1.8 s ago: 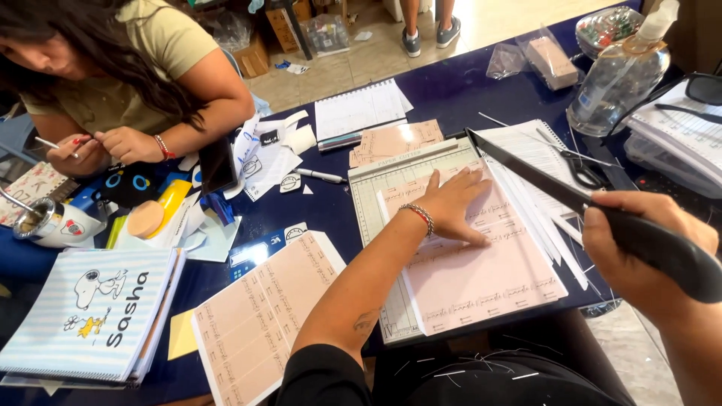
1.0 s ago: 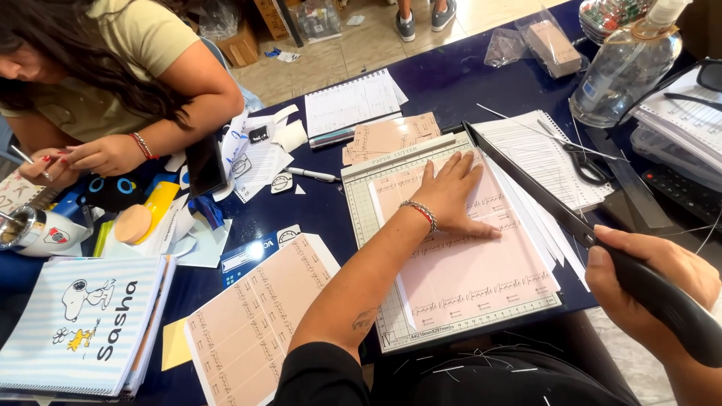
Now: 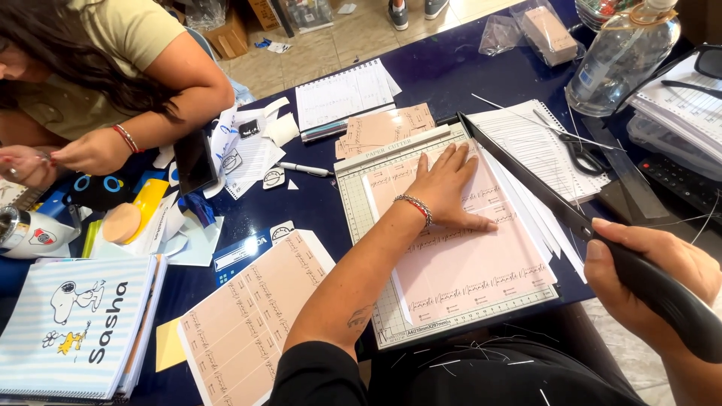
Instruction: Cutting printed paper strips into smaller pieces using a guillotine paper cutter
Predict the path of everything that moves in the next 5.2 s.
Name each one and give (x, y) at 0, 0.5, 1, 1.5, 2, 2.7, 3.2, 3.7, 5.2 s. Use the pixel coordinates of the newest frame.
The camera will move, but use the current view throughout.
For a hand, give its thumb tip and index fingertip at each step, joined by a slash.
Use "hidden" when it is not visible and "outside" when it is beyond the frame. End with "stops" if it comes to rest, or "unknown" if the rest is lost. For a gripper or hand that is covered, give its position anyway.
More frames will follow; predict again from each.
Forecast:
pink printed label sheet: (460, 237) (460, 237) (458, 236) (453, 231) (453, 230) (454, 229) (453, 229) (455, 228) (447, 248)
black guillotine cutter blade arm with handle: (587, 228) (588, 230) (588, 228) (591, 236) (592, 237) (592, 241) (556, 270) (573, 261) (600, 106)
left hand: (495, 232)/(475, 157) (495, 231)/(475, 157) (496, 230)/(475, 156) (521, 249)/(488, 167) (536, 272)/(499, 187) (538, 273)/(499, 185) (540, 274)/(501, 185) (535, 270)/(501, 183) (499, 149)/(497, 125)
right hand: (596, 241)/(602, 224) (598, 242)/(605, 227) (599, 240)/(605, 226) (598, 247)/(610, 228) (599, 245)/(610, 229) (598, 249)/(611, 237) (569, 307)/(588, 299) (581, 293)/(599, 276) (598, 123)/(625, 85)

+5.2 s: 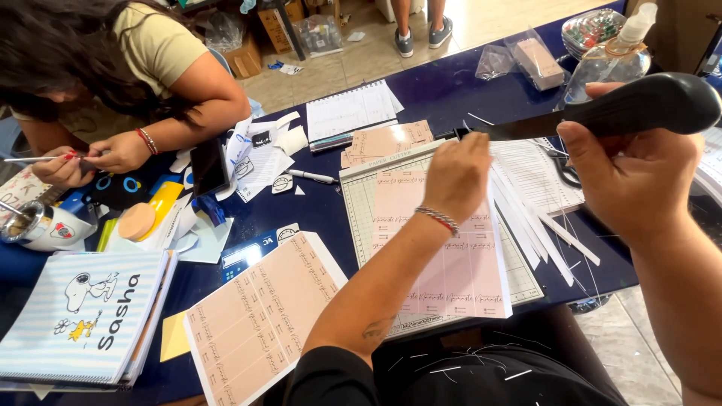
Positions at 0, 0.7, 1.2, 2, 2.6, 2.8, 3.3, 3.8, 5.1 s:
pink printed label sheet: (442, 248) (436, 237) (443, 243) (452, 242) (454, 236) stops
black guillotine cutter blade arm with handle: (575, 118) (569, 118) (569, 126) (573, 129) (574, 175) (574, 191) (573, 216) stops
left hand: (489, 157)/(488, 135) (528, 244)/(514, 200) (476, 262)/(462, 212) (500, 229)/(470, 166) (501, 220)/(472, 160) stops
right hand: (568, 128)/(589, 97) (564, 129)/(583, 96) (509, 208)/(506, 190) (561, 180)/(625, 87) (585, 187)/(602, 158) (587, 212)/(607, 185) (589, 238)/(603, 217) (588, 246)/(602, 224) (590, 237)/(602, 219)

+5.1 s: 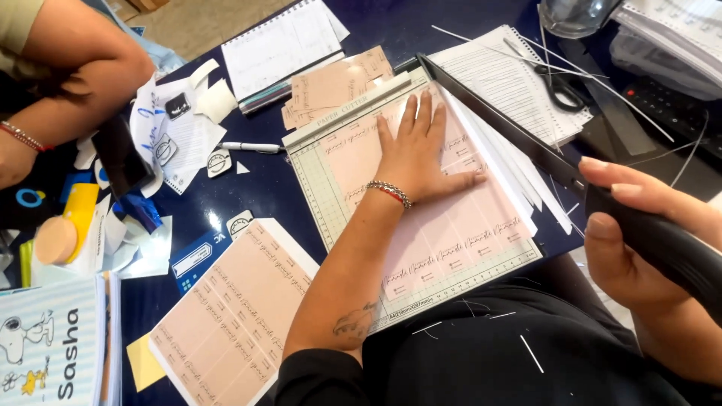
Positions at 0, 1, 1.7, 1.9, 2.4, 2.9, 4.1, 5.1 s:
pink printed label sheet: (429, 198) (429, 204) (424, 198) (431, 199) (430, 192) (454, 179) (451, 177) (450, 184)
black guillotine cutter blade arm with handle: (578, 184) (558, 216) (526, 221) (537, 220) (583, 116) (584, 125) (584, 158) (585, 176)
left hand: (487, 178)/(440, 102) (488, 180)/(441, 103) (489, 184)/(442, 104) (489, 182)/(442, 105) (462, 210)/(416, 126) (478, 192)/(431, 113) stops
right hand: (600, 211)/(615, 185) (577, 259)/(590, 246) (541, 279)/(560, 274) (557, 282)/(577, 266) (604, 150)/(686, 89) (603, 160)/(663, 100) (606, 198)/(644, 151) (591, 209)/(645, 171)

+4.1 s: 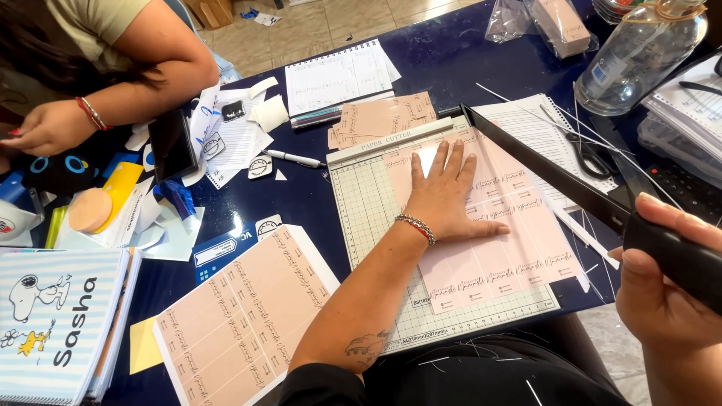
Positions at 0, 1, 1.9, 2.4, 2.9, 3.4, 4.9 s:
pink printed label sheet: (483, 217) (481, 223) (464, 224) (466, 228) (479, 217) (489, 215) (492, 211)
black guillotine cutter blade arm with handle: (616, 217) (618, 231) (552, 275) (615, 243) (619, 196) (615, 208) (615, 213)
right hand: (637, 254)/(675, 217) (622, 261)/(676, 234) (559, 330)/(586, 330) (617, 279)/(678, 250) (631, 220)/(699, 186) (627, 236)/(680, 203) (625, 241)/(672, 211)

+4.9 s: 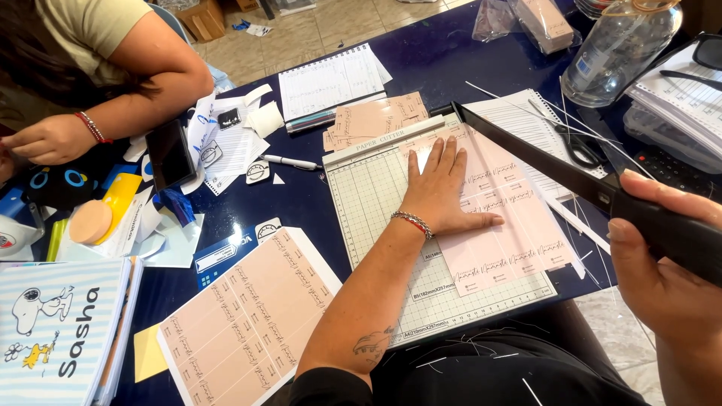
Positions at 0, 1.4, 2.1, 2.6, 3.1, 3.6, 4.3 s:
pink printed label sheet: (487, 203) hidden hidden (477, 209) (473, 211) (485, 213) (490, 221)
black guillotine cutter blade arm with handle: (604, 195) (604, 207) (603, 209) (559, 267) (546, 263) (610, 219) (606, 170)
right hand: (615, 222)/(657, 190) (612, 234)/(661, 208) (610, 235)/(657, 210) (565, 314)/(589, 310) (553, 321)/(584, 317) (608, 251)/(694, 219) (612, 192)/(686, 142)

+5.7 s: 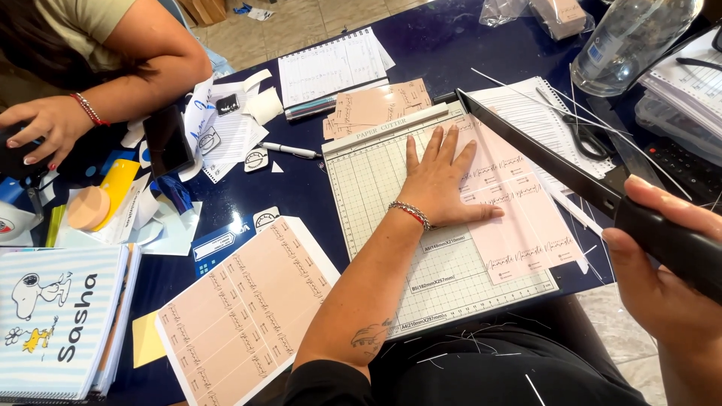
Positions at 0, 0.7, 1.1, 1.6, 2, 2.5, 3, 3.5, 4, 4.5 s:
pink printed label sheet: (499, 197) (501, 197) (501, 197) (498, 199) (490, 203) (488, 202) (488, 202) (514, 197) stops
black guillotine cutter blade arm with handle: (609, 203) (607, 211) (609, 214) (610, 216) (567, 260) (550, 257) (615, 191) (617, 183) (608, 207) (605, 218)
left hand: (504, 213)/(473, 142) (504, 212)/(474, 142) (504, 213)/(474, 141) (504, 215)/(474, 142) (507, 217)/(476, 143) (508, 218)/(477, 144) (483, 224)/(455, 167) (507, 214)/(477, 147) stops
right hand: (610, 235)/(662, 199) (609, 243)/(660, 214) (608, 247)/(662, 217) (608, 248)/(660, 218) (565, 304)/(591, 298) (552, 307)/(583, 308) (618, 226)/(719, 178) (616, 215)/(699, 170) (607, 240)/(656, 203) (604, 250)/(655, 221)

